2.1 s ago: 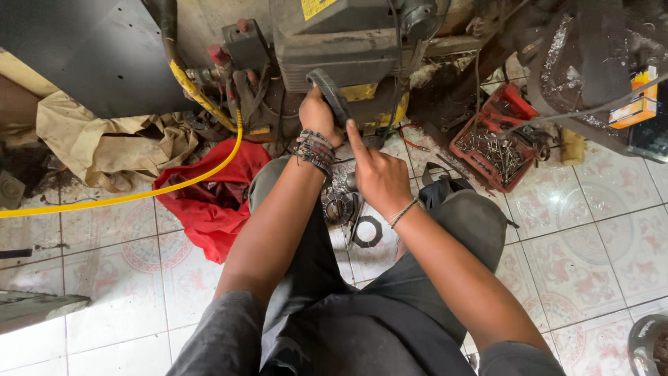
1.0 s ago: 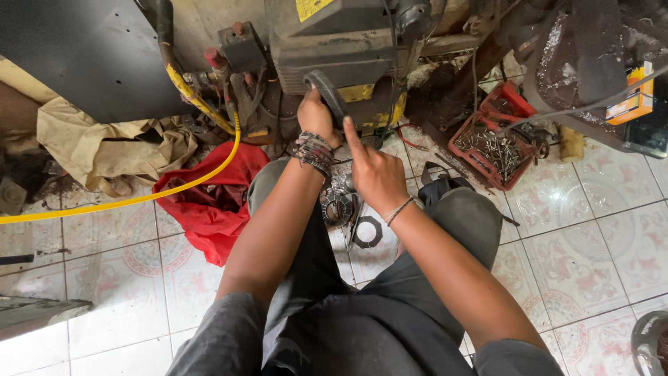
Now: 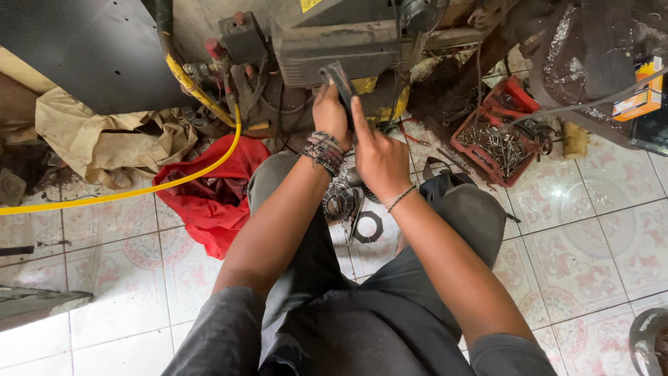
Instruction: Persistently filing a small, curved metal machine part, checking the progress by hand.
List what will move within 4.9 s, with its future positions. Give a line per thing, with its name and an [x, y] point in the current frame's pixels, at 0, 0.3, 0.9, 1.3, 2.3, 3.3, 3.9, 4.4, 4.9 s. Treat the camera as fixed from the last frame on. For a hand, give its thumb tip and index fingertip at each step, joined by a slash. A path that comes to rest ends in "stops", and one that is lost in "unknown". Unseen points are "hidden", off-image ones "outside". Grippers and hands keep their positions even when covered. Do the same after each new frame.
curved metal brake shoe: [337, 86] [329, 84] [336, 83] [337, 85] [331, 80] [340, 78] [339, 86] [333, 85] [322, 89]
thin orange hacksaw blade: [347, 86] [340, 95] [349, 86] [350, 87] [344, 88] [352, 81] [349, 85] [345, 94] [337, 103]
left hand: [340, 93]/[347, 92] [324, 82]/[332, 80] [330, 78]/[337, 72] [337, 86]/[343, 76] [328, 85]/[337, 75] [339, 76]/[342, 68] [335, 85]/[348, 78] [329, 85]/[340, 81] [316, 90]/[330, 93]
right hand: [366, 137]/[356, 97] [364, 146]/[351, 109] [368, 141]/[356, 100] [369, 140]/[357, 100] [368, 144]/[354, 107] [373, 135]/[362, 95] [369, 137]/[356, 97] [368, 142]/[355, 105] [362, 150]/[347, 116]

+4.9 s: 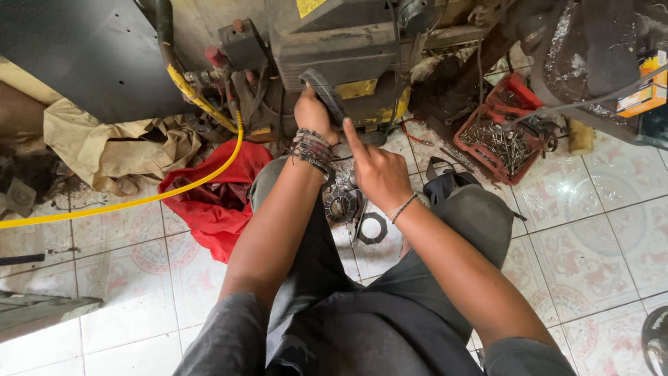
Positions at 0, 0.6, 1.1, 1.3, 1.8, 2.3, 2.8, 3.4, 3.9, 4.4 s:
left hand: [316, 93]/[330, 95] [322, 89]/[337, 98] [314, 87]/[327, 94] [326, 96]/[337, 101] [307, 87]/[326, 89] [326, 95]/[336, 101] [327, 90]/[334, 96] [319, 87]/[331, 96] [319, 88]/[325, 94] [338, 105]/[330, 102]

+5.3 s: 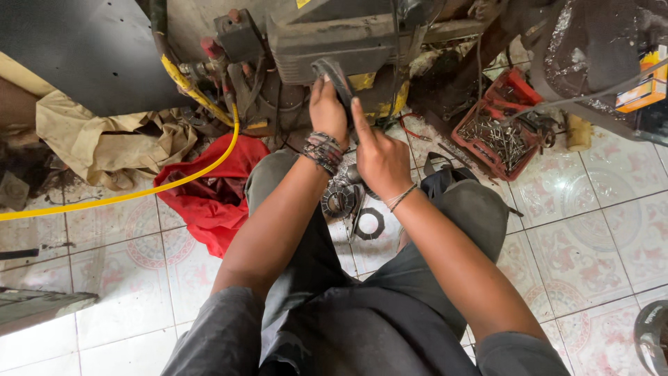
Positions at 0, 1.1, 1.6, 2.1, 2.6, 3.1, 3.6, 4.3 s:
curved metal brake shoe: [334, 81] [350, 81] [335, 75] [338, 74] [357, 80] [360, 78] [343, 73] [357, 73]
thin orange hacksaw blade: [347, 86] [361, 74] [351, 86] [354, 83] [369, 69] [371, 68] [358, 80] [371, 71]
left hand: [325, 73]/[326, 74] [349, 77]/[340, 68] [332, 70]/[324, 63] [335, 72]/[338, 65] [354, 83]/[364, 80] [357, 87]/[366, 86] [340, 76]/[352, 73] [356, 84]/[366, 77]
right hand: [368, 135]/[356, 97] [377, 129]/[367, 89] [371, 138]/[359, 103] [374, 136]/[363, 99] [385, 126]/[377, 88] [386, 125]/[380, 87] [376, 136]/[368, 100] [387, 126]/[381, 89]

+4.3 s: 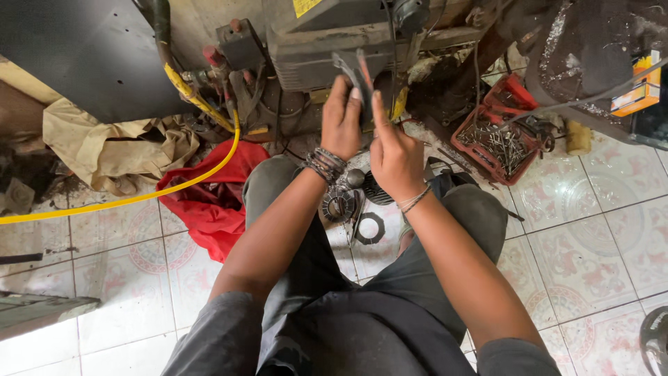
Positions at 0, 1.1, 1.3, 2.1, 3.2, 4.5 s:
curved metal brake shoe: [355, 79] [366, 83] [356, 80] [363, 79] [337, 76] [350, 86]
thin orange hacksaw blade: [367, 77] [379, 68] [371, 74] [376, 69] [352, 83] [358, 77]
left hand: [353, 90]/[363, 83] [368, 100]/[373, 97] [357, 98]/[363, 94] [362, 96]/[368, 95] [334, 80]/[343, 76] [351, 86]/[350, 78]
right hand: [384, 131]/[377, 94] [390, 122]/[387, 84] [385, 129]/[379, 92] [387, 124]/[384, 86] [372, 138]/[362, 100] [378, 130]/[367, 90]

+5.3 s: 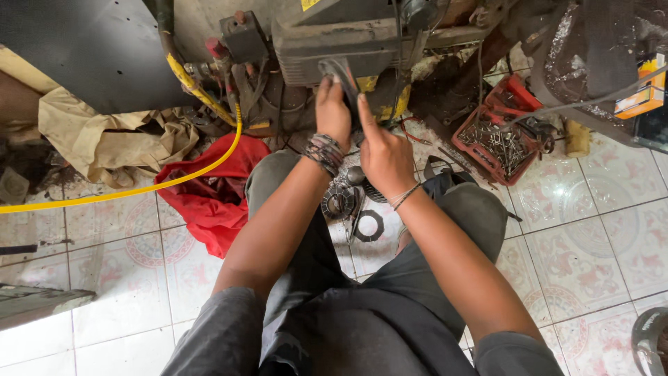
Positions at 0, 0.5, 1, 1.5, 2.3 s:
curved metal brake shoe: [338, 84] [322, 83] [329, 87] [328, 91] [312, 90]
thin orange hacksaw blade: [353, 82] [338, 98] [342, 94] [341, 94] [331, 107]
left hand: [338, 76]/[331, 74] [305, 76]/[313, 70] [314, 79]/[325, 78] [333, 84]/[347, 83] [295, 80]/[303, 85]
right hand: [373, 135]/[361, 95] [365, 149]/[349, 112] [366, 141]/[351, 106] [362, 141]/[348, 103] [359, 155]/[341, 120]

